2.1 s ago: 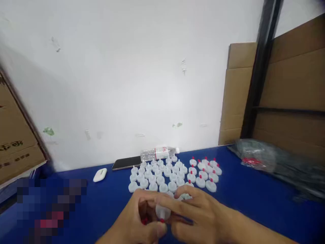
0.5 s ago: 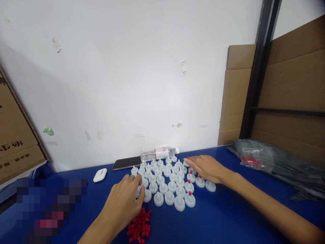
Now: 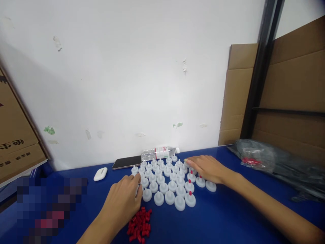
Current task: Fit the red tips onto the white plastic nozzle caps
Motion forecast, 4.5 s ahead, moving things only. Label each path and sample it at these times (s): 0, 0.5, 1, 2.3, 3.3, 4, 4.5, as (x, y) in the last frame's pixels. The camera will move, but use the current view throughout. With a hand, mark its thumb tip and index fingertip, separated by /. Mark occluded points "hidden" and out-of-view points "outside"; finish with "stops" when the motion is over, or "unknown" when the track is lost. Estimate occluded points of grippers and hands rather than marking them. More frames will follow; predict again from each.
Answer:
white nozzle cap: (138, 190) (155, 182) (174, 186) (174, 196) (173, 194) (173, 204) (169, 213)
left hand: (137, 184)/(140, 186) (150, 179)/(152, 180) (157, 191)/(163, 191) (159, 195)/(168, 198) (167, 194)/(163, 194) (174, 219)/(180, 188) (176, 227)/(174, 222)
right hand: (188, 160)/(187, 165) (179, 173)/(174, 161) (172, 193)/(169, 179) (167, 213)/(170, 191) (170, 207)/(170, 191) (173, 224)/(171, 207) (167, 238)/(169, 216)

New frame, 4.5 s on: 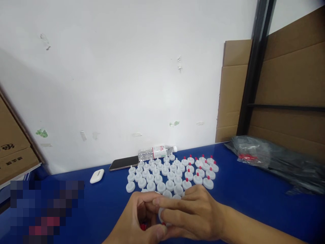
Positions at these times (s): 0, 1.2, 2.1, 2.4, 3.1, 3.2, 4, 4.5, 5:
white nozzle cap: (163, 215) (207, 156) stops
white nozzle cap: hidden (145, 195) (168, 184) (170, 184) (170, 187) (169, 192) (167, 195) (162, 209) (191, 152)
left hand: (170, 230)/(170, 223) (140, 189)/(143, 195) (153, 186)/(156, 188) (146, 201)/(146, 206) (151, 193)/(152, 200) (154, 185)/(154, 192) (162, 197)/(163, 181) (174, 220)/(183, 214) (151, 190)/(155, 186)
right hand: (161, 241)/(165, 217) (204, 150)/(209, 148) (168, 190)/(167, 184) (170, 186)/(170, 181) (168, 194)/(168, 188) (168, 198)/(166, 191) (170, 204)/(169, 197) (168, 225)/(162, 210) (188, 151)/(191, 150)

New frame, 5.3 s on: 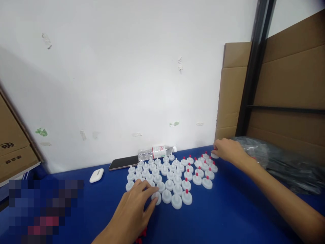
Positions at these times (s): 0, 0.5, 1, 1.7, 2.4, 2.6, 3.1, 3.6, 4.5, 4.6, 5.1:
white nozzle cap: (215, 155) (215, 161) stops
white nozzle cap: (156, 197) (159, 184) (164, 193) (166, 188) (165, 194) (165, 195) (165, 196) (165, 200) (164, 204) (163, 201) (210, 145)
left hand: (154, 195)/(161, 191) (153, 187)/(159, 184) (157, 189)/(161, 186) (149, 206)/(151, 201) (144, 215)/(146, 215) (151, 201)/(152, 203) (160, 193)/(161, 197) (158, 198)/(159, 200) (170, 221)/(176, 199) (170, 206)/(173, 191) (159, 206)/(174, 193)
right hand: (213, 151)/(217, 148) (199, 140)/(201, 145) (165, 207)/(158, 187) (168, 194)/(162, 182) (167, 201)/(162, 192) (167, 202)/(161, 192) (167, 202)/(159, 191) (168, 203)/(158, 190) (167, 220)/(160, 212) (168, 210)/(162, 207) (205, 143)/(208, 143)

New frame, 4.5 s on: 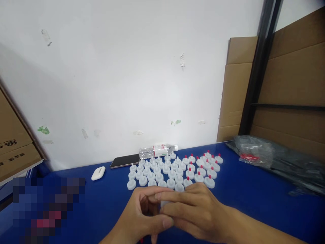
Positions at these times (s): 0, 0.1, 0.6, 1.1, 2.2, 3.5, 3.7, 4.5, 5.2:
white nozzle cap: (166, 204) (165, 201) (213, 143) (214, 151) (211, 155) stops
white nozzle cap: hidden hidden (170, 195) (166, 201) (169, 187) (167, 200) (168, 200) (166, 220) (196, 149)
left hand: (172, 221)/(177, 198) (172, 206)/(175, 190) (160, 205)/(176, 192) (160, 198)/(172, 193) (156, 188)/(159, 191) (161, 193)/(162, 195) (161, 190)/(162, 192) (166, 233)/(178, 215) (153, 190)/(155, 198)
right hand: (169, 220)/(161, 212) (170, 210)/(164, 206) (207, 142)/(210, 142) (210, 146)/(215, 146) (170, 189)/(164, 180) (167, 207)/(162, 196) (167, 207)/(162, 195) (170, 231)/(161, 210) (195, 148)/(193, 150)

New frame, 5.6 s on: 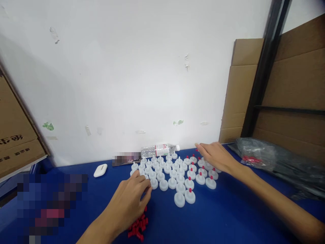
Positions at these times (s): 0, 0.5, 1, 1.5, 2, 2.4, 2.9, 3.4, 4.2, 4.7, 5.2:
white nozzle cap: (201, 150) (196, 157) stops
white nozzle cap: (179, 199) (179, 199) (179, 199) (179, 199) (179, 199) (176, 203) (169, 197) (171, 192) (173, 191) (167, 209) (172, 203)
left hand: (149, 186)/(149, 196) (148, 185)/(147, 195) (142, 191)/(144, 199) (138, 200)/(143, 202) (140, 198)/(144, 200) (149, 184)/(155, 186) (159, 188)/(164, 188) (162, 194)/(170, 192) (169, 199)/(164, 168) (173, 230)/(186, 217) (153, 181)/(155, 191)
right hand: (197, 145)/(203, 156) (193, 150)/(196, 154) (193, 153)/(198, 157) (196, 157)/(197, 161) (183, 165)/(186, 169) (173, 201)/(174, 202) (170, 196)/(168, 195) (173, 193)/(170, 193) (176, 197)/(172, 196) (173, 218)/(169, 217) (170, 205)/(170, 204)

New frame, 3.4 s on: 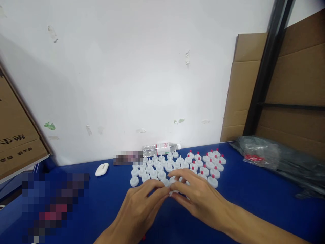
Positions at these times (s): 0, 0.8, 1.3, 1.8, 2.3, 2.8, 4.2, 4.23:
white nozzle cap: (172, 191) (174, 190) (168, 209) (173, 202) (197, 200) (203, 196) hidden hidden
left hand: (163, 193)/(171, 191) (170, 198)/(165, 167) (174, 229)/(187, 216) (154, 180)/(156, 190) (152, 181)/(153, 194) (153, 181)/(153, 194) (144, 201)/(144, 203) (144, 200)/(144, 202)
right hand: (174, 192)/(171, 192) (177, 196)/(173, 195) (174, 218)/(170, 217) (171, 204)/(171, 203) (192, 192)/(197, 194) (192, 183)/(188, 176) (177, 181)/(179, 179) (177, 182)/(178, 180)

